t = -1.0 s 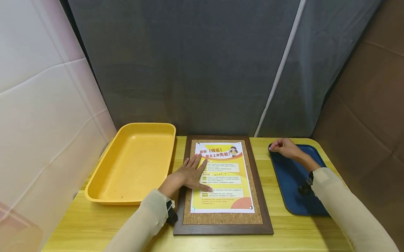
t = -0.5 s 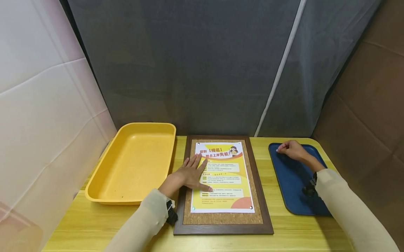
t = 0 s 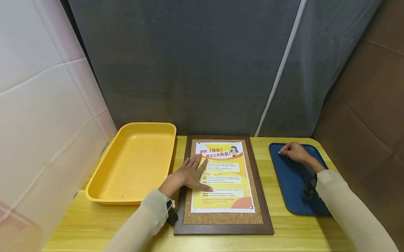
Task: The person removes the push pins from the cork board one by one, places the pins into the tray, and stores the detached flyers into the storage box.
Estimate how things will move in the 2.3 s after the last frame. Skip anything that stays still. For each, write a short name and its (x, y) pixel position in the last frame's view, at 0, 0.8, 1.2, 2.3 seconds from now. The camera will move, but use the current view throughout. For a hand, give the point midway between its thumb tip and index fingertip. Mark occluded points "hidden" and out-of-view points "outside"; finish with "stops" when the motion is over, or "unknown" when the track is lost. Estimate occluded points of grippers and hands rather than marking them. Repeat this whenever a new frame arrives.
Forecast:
right hand: (271, 153) (271, 153) (266, 150) (242, 146)

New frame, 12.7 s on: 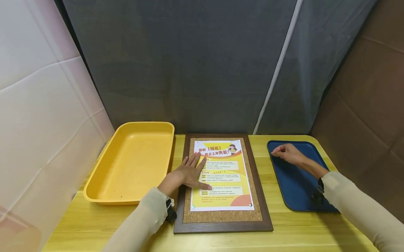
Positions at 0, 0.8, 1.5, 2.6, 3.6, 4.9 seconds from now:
dark metallic push pin: (271, 153) (280, 155) (281, 157) hidden (280, 156) (280, 156)
right hand: (263, 153) (271, 155) (272, 157) (258, 159) (245, 186) (242, 203)

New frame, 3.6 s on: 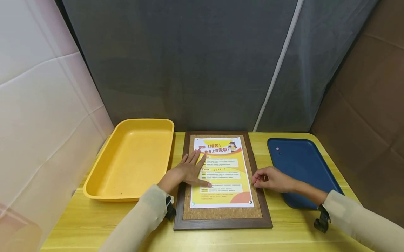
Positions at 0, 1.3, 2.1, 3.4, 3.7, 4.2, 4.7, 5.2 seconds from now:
shiny metallic push pin: (251, 202) (251, 202) (250, 202) (250, 201) (251, 198) (252, 190) (257, 180) (266, 172)
right hand: (245, 184) (242, 201) (242, 202) (244, 200) (244, 197) (246, 190) (250, 180) (257, 171)

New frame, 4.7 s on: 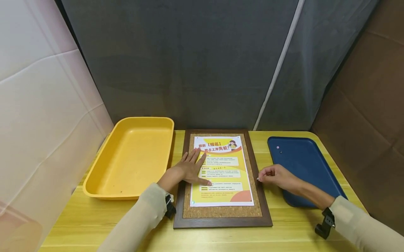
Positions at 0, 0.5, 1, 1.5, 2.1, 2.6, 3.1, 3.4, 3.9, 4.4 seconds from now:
shiny metallic push pin: (258, 179) (266, 170) (273, 161) (280, 155) (284, 154) stops
right hand: (250, 179) (258, 170) (266, 161) (272, 155) (275, 154) (275, 156) (275, 157) (276, 156) (269, 154) (259, 159)

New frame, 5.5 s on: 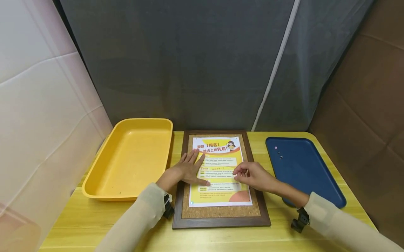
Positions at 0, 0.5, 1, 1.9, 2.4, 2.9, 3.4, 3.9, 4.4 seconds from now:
light blue push pin: (192, 203) (192, 203) (192, 203) hidden hidden hidden (192, 205) (193, 204) (201, 202)
right hand: (226, 177) (210, 190) (197, 198) (186, 202) (186, 202) (186, 201) (186, 203) (189, 203) (196, 201)

